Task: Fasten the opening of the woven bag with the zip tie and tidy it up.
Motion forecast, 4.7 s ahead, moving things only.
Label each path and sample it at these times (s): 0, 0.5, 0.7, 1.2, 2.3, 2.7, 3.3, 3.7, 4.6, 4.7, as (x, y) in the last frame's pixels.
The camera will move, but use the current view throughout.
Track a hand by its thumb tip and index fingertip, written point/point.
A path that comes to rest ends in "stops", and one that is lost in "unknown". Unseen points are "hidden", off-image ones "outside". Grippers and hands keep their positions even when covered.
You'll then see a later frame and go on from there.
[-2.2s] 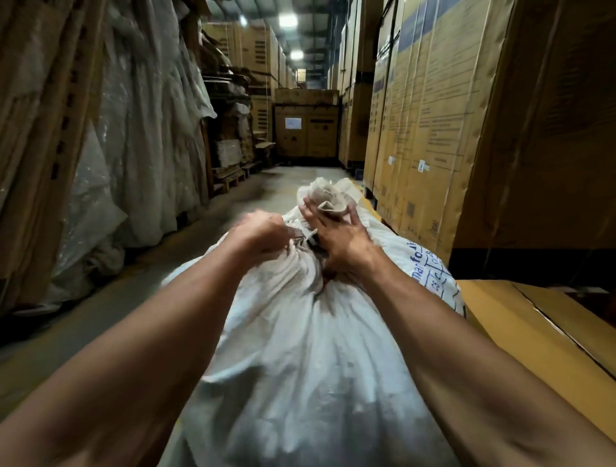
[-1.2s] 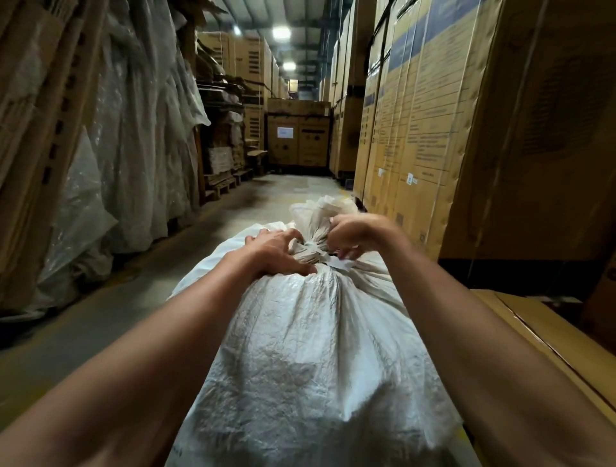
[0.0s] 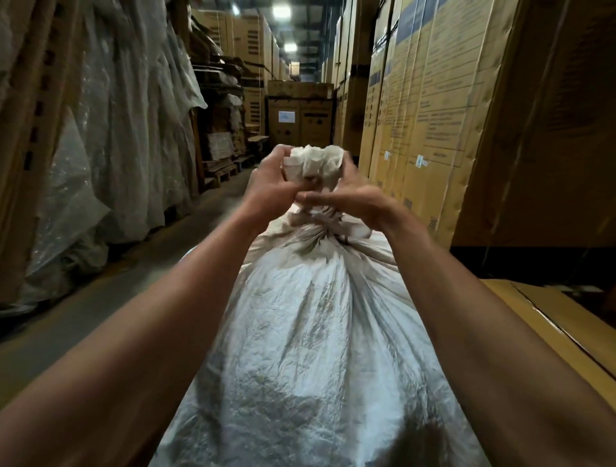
white woven sack: (313, 323) (308, 323) (310, 324) (309, 323) (317, 343) (316, 347) (308, 340) (310, 340) (316, 321) (318, 313)
left hand: (321, 182)/(304, 159) (312, 184)/(282, 152) (310, 182)/(298, 177) (296, 173)/(286, 184) (295, 260)/(301, 221) (287, 277)/(290, 234) (286, 251)/(282, 218) (280, 259)/(281, 222) (298, 193)/(284, 201) (298, 175)/(283, 185)
right hand: (298, 202)/(323, 161) (322, 188)/(314, 178) (315, 177)/(313, 175) (322, 191)/(323, 160) (354, 269)/(319, 227) (331, 259)/(319, 239) (325, 242)/(324, 218) (329, 242)/(327, 217) (323, 225)/(340, 209) (325, 212)/(342, 193)

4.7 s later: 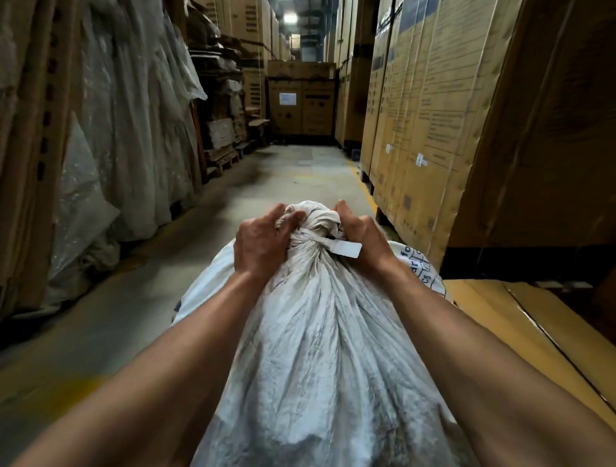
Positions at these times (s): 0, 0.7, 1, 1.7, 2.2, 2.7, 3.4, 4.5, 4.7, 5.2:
white woven sack: (318, 332) outside outside hidden hidden outside outside (288, 12) (288, 23) (290, 37)
left hand: (299, 209)/(286, 213) outside unknown
right hand: (324, 238)/(340, 222) outside outside unknown

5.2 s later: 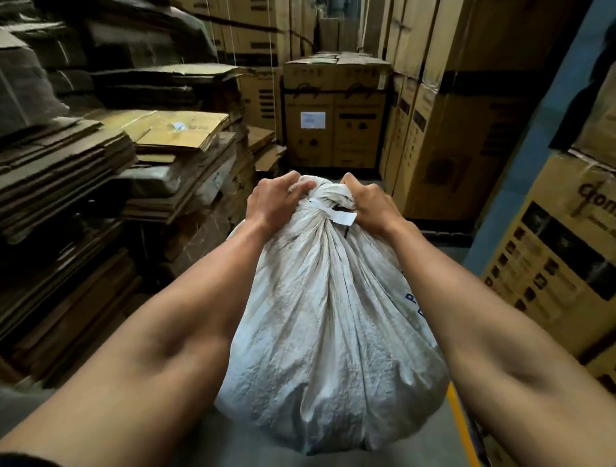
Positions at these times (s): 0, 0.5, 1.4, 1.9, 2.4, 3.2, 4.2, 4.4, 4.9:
white woven sack: (329, 313) (318, 213) (326, 146) (325, 132) (322, 120) (315, 121) (313, 147) (312, 153) (311, 159)
left hand: (311, 178)/(299, 190) (309, 135)/(301, 144) (320, 103)/(315, 109) (321, 98)/(317, 103) (319, 94)/(315, 98) (313, 102)/(309, 106) (310, 136)/(308, 138) (309, 143)/(308, 145) (306, 150)/(304, 146)
right hand: (337, 206)/(348, 195) (326, 153)/(330, 146) (328, 115)/(333, 110) (328, 106)/(331, 103) (325, 103)/(328, 98) (319, 112)/(319, 107) (317, 144)/(316, 140) (317, 150)/(315, 146) (311, 154)/(316, 150)

